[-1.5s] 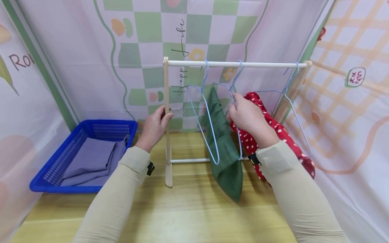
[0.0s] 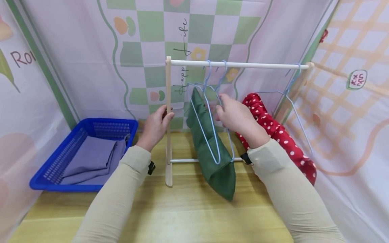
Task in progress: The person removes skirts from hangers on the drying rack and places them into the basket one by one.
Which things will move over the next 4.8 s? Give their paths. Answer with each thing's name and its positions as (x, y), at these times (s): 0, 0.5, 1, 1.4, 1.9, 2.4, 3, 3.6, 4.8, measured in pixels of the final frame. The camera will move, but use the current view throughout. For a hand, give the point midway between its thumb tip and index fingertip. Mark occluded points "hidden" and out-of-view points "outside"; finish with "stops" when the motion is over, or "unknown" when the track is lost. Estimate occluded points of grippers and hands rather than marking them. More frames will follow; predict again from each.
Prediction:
left hand: (181, 111) (181, 111) (181, 110) (181, 111) (172, 110) (195, 135) (201, 146) (199, 144) (195, 142)
right hand: (225, 100) (222, 97) (221, 92) stops

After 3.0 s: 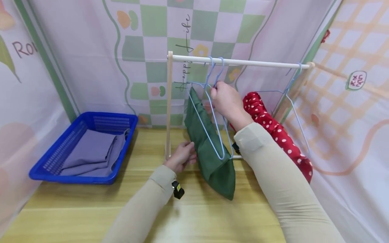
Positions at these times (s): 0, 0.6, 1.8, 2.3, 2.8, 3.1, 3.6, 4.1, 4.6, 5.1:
green skirt: (210, 145) (208, 146) (204, 144) (203, 145) (202, 145) (202, 145) (201, 143) (201, 141) (199, 140) (196, 141)
left hand: (200, 142) (199, 141) (195, 139) (193, 139) (189, 137) (187, 135) (185, 134) (181, 129) (177, 125) (172, 129)

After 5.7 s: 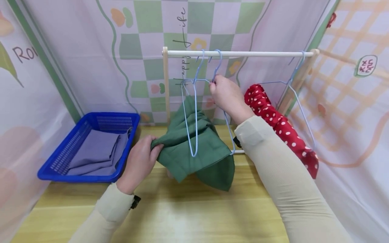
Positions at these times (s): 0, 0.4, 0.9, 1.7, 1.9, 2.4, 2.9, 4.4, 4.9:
green skirt: (194, 146) (191, 150) (186, 153) (172, 160) (165, 159) (132, 174) (117, 172) (91, 158) (63, 163)
left hand: (168, 143) (163, 153) (156, 161) (125, 165) (115, 160) (102, 141) (96, 118) (102, 102) (64, 100)

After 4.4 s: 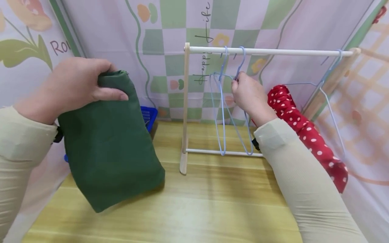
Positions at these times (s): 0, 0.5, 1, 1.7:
green skirt: (109, 145) (85, 147) (96, 119) hidden
left hand: (123, 92) (90, 88) (77, 67) unknown

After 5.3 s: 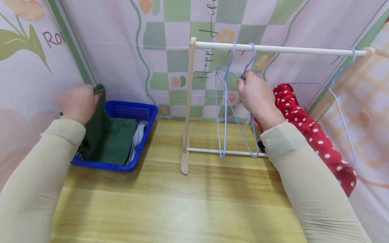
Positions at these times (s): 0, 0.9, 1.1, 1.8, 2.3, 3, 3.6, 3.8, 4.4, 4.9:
green skirt: (106, 135) (120, 137) (121, 140) (123, 141) (123, 142) (124, 140) (124, 141) (125, 142) (120, 139) (120, 139)
left hand: (103, 98) (131, 116) (134, 119) (146, 130) (148, 133) (150, 136) (149, 137) (150, 135) (151, 128) (162, 116)

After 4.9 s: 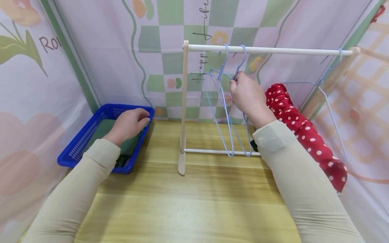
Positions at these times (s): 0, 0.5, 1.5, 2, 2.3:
left hand: (158, 118) (174, 102) (194, 83) (195, 80) unknown

